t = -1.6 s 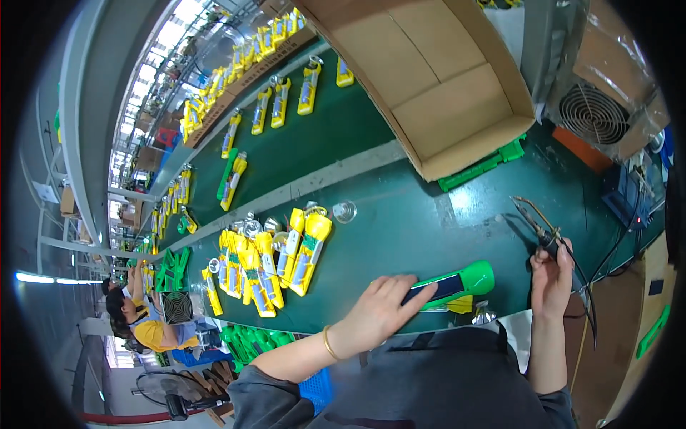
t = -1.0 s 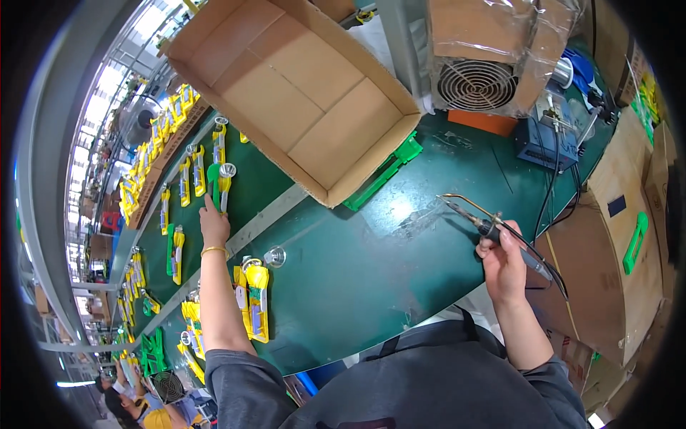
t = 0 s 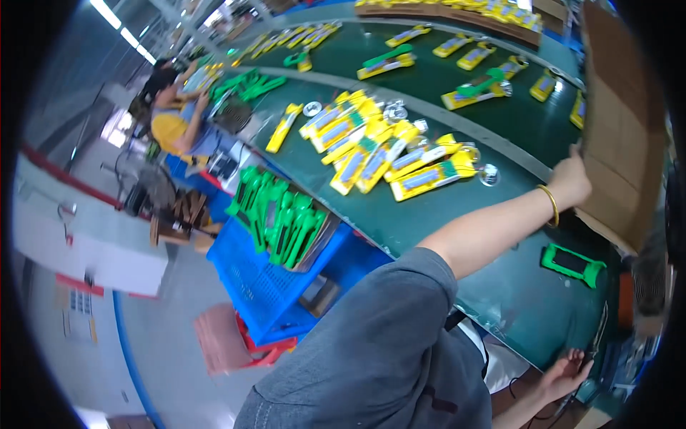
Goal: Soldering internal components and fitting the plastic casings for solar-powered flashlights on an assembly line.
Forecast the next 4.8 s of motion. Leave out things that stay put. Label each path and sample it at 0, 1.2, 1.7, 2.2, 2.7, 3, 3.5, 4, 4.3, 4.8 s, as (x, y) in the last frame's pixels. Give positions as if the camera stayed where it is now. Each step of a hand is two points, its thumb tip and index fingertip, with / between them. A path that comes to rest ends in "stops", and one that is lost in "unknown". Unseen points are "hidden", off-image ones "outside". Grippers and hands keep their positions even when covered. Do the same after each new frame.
soldering iron with solder feed tube: (587, 359) (598, 308) (600, 240) (615, 260) (620, 238) (620, 253) (611, 377) (550, 422) (546, 421) (558, 405)
empty shallow cardboard box: (620, 134) (250, 278) (234, 280) (234, 280) (234, 280) (234, 280) hidden hidden hidden hidden
cardboard box of green casings: (281, 220) (281, 220) (269, 217) (274, 215) (246, 226) (231, 222) (391, 149) (629, 133) (652, 193) (607, 136)
left hand: (578, 180)/(565, 147) (238, 288)/(235, 289) (266, 243)/(271, 240) (273, 238)/(277, 232) (246, 253)/(250, 245) (207, 248)/(212, 241) (266, 120)/(276, 118) (639, 198)/(644, 193) (638, 307)/(648, 303) (577, 88)/(581, 96)
right hand: (591, 361)/(582, 356) (601, 318)/(593, 311) (607, 240)/(603, 233) (620, 275)/(617, 262) (627, 254)/(619, 247) (626, 267)/(621, 261) (612, 388)/(614, 380) (561, 416)/(560, 409) (561, 415)/(558, 406) (555, 416)/(560, 409)

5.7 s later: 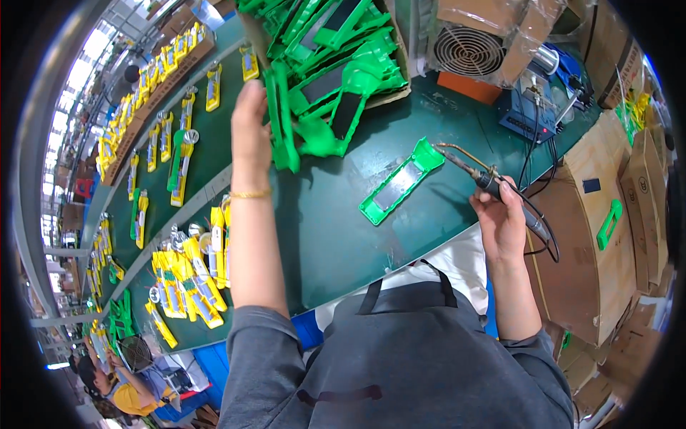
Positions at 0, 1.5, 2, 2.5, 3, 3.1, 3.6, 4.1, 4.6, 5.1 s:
soldering iron with solder feed tube: (493, 186) (438, 185) (380, 214) (384, 216) (431, 256) (427, 258) (424, 256) (433, 245) (425, 249) (425, 249)
yellow flashlight body with circuit board: hidden (341, 256) (351, 242) stops
left hand: (259, 90)/(256, 87) (328, 275)/(325, 258) (349, 255)/(342, 244) (354, 255)/(355, 248) (354, 252)/(352, 249) stops
right hand: (504, 185)/(495, 182) (464, 188)/(443, 174) (395, 209)/(388, 209) (400, 211)/(391, 208) (432, 264)/(441, 250) (427, 268)/(436, 252) (425, 265)/(433, 251) (433, 252)/(441, 238) (427, 257)/(434, 243) (428, 258)/(434, 244)

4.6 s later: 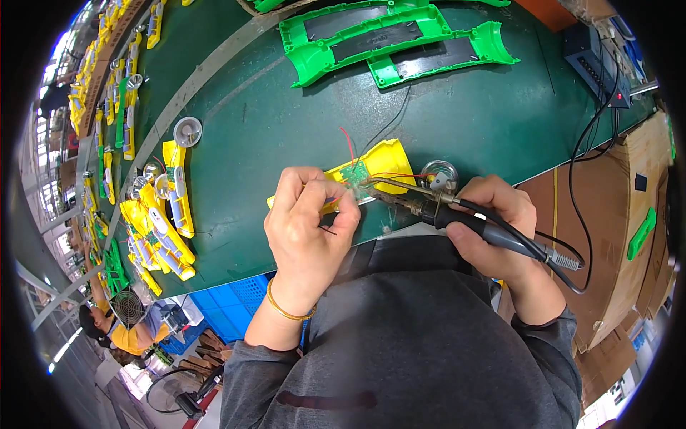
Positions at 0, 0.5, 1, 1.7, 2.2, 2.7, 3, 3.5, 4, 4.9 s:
soldering iron with solder feed tube: (448, 216) (447, 215) (465, 209) (388, 157) (459, 162) (462, 207) (453, 211) (473, 201) (460, 205) (564, 136)
green casing with solar panel: (439, 58) (439, 58) (439, 58) (439, 58) (439, 58) (439, 58) (439, 58) (439, 58) (439, 58) (343, 97)
yellow flashlight body with circuit board: (343, 178) (343, 178) (344, 178) (337, 192) (348, 179) (346, 180) (344, 181) (341, 182) (343, 177) (339, 191)
left hand: (342, 194)/(337, 194) (343, 193)/(336, 195) (343, 193)/(337, 193) (293, 223)/(290, 209) (341, 204)/(350, 197) (343, 200)/(346, 196) (342, 201)/(345, 197) (342, 202)/(343, 200) (344, 197)/(344, 193) (301, 141)/(299, 131)
right hand: (450, 230)/(462, 209) (450, 231)/(463, 211) (467, 219)/(478, 200) (400, 159)/(393, 143) (485, 168)/(467, 146) (470, 222)/(483, 198) (457, 224)/(467, 201) (477, 213)/(488, 192) (465, 219)/(475, 198) (583, 145)/(566, 122)

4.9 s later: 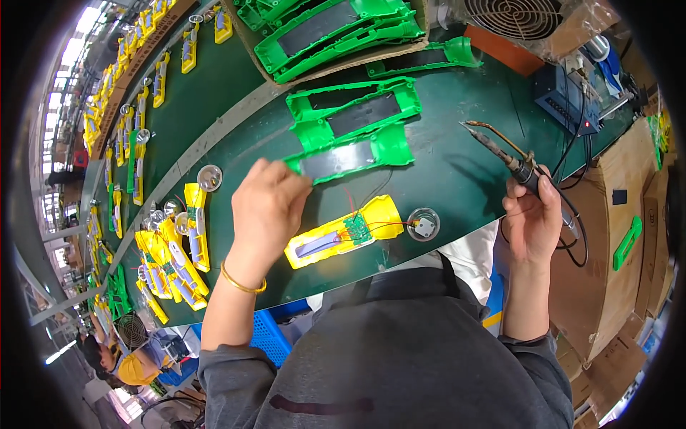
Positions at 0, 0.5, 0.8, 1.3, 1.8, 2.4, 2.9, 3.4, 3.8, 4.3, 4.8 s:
soldering iron with solder feed tube: (528, 176) (507, 167) (486, 155) (357, 132) (416, 177) (403, 198) (392, 204) (387, 204) (385, 204) (385, 204) (419, 191)
green casing with solar panel: (345, 158) (330, 196) (328, 194) (315, 186) (348, 202) stops
left hand: (311, 194)/(310, 187) (387, 191)/(383, 173) (380, 206)/(388, 195) (293, 223)/(289, 218) (309, 230)/(312, 226) (311, 223)/(314, 218) stops
right hand: (546, 180)/(530, 163) (525, 169)/(507, 156) (503, 155)/(484, 143) (372, 120)/(363, 120) (428, 169)/(428, 167) (408, 201)/(411, 189) (395, 210)/(402, 199) (391, 211)/(396, 201) (388, 211)/(395, 200) (388, 210)/(397, 200) (424, 194)/(427, 185)

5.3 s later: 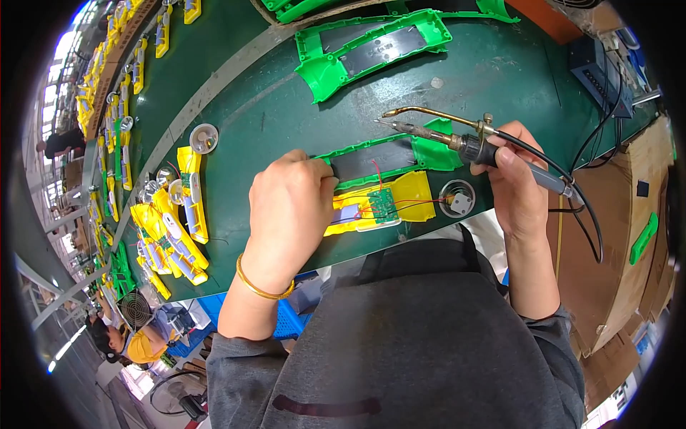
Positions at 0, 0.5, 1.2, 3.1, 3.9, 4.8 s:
soldering iron with solder feed tube: (483, 152) (464, 140) (529, 141) (506, 136) (489, 126) (536, 136)
green casing with solar panel: (378, 159) (378, 159) (378, 159) (378, 159) (378, 159) (392, 192)
yellow flashlight body with circuit board: (369, 207) (369, 207) (369, 207) (369, 207) (369, 207) (395, 217)
left hand: (325, 181)/(324, 177) (378, 187)/(377, 175) (396, 168)/(394, 163) (389, 157)/(383, 163) (388, 159)/(381, 164) (363, 241)/(375, 200)
right hand: (499, 150)/(491, 143) (483, 139)/(468, 135) (550, 144)/(536, 136) (509, 144)/(511, 131) (506, 129)/(490, 122) (546, 139)/(538, 135)

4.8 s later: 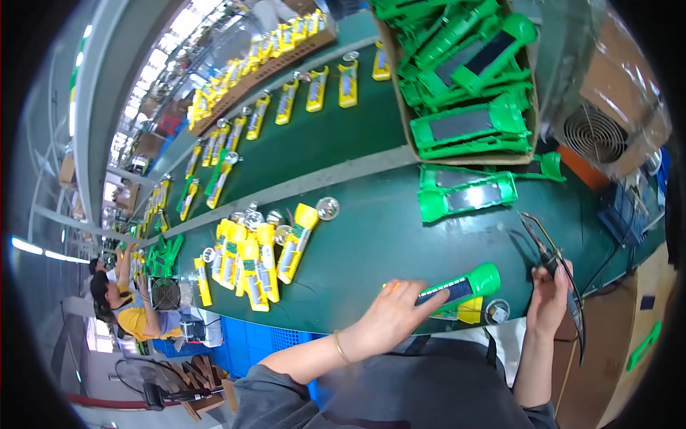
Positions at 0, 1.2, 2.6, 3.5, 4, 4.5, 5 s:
soldering iron with solder feed tube: (554, 264) (548, 279) (515, 304) (492, 322) (493, 319) (502, 314) (499, 316)
green casing with solar panel: (450, 291) (299, 138) stops
yellow flashlight body with circuit board: (445, 310) (301, 152) stops
yellow flashlight body with circuit board: (297, 243) (341, 260) (438, 281) stops
left hand: (419, 319)/(440, 291) (342, 275)/(337, 251) (435, 296)/(436, 291) stops
right hand: (560, 266)/(556, 263) (553, 281)/(552, 275) (520, 311)/(517, 298) (489, 331)/(501, 321) (492, 328)/(505, 317) (502, 322)/(513, 314) (499, 326)/(509, 314)

